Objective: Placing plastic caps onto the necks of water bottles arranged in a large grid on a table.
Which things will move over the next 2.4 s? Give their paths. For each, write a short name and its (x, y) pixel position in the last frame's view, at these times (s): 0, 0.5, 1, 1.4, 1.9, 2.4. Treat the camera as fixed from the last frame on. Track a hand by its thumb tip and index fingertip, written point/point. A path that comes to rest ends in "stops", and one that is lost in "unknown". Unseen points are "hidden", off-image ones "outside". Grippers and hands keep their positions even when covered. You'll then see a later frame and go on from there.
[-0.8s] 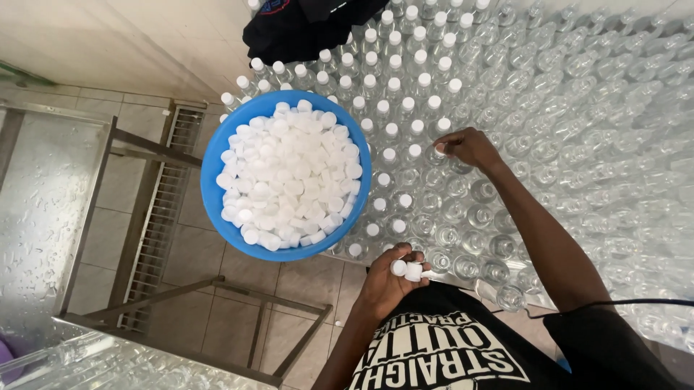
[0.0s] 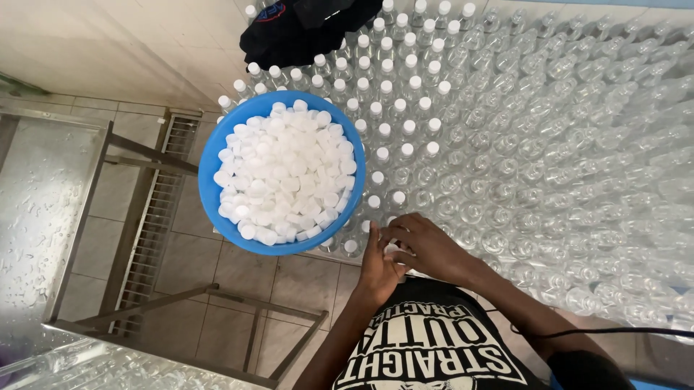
white plastic bottle cap: hidden (404, 229) (447, 203) (466, 180) (441, 156) (403, 173)
handful of white bottle caps: (391, 251) (403, 252) (401, 253) (407, 253) (402, 252) (393, 256)
left hand: (370, 221)/(398, 229) (397, 232)/(400, 228) (404, 240)/(408, 233) (410, 247)/(414, 233) (400, 244)/(409, 235) (393, 247)/(399, 237)
right hand: (389, 256)/(385, 241) (404, 240)/(401, 222) (447, 214)/(438, 190) (462, 191)/(463, 168) (438, 166)/(436, 151) (401, 181)/(399, 167)

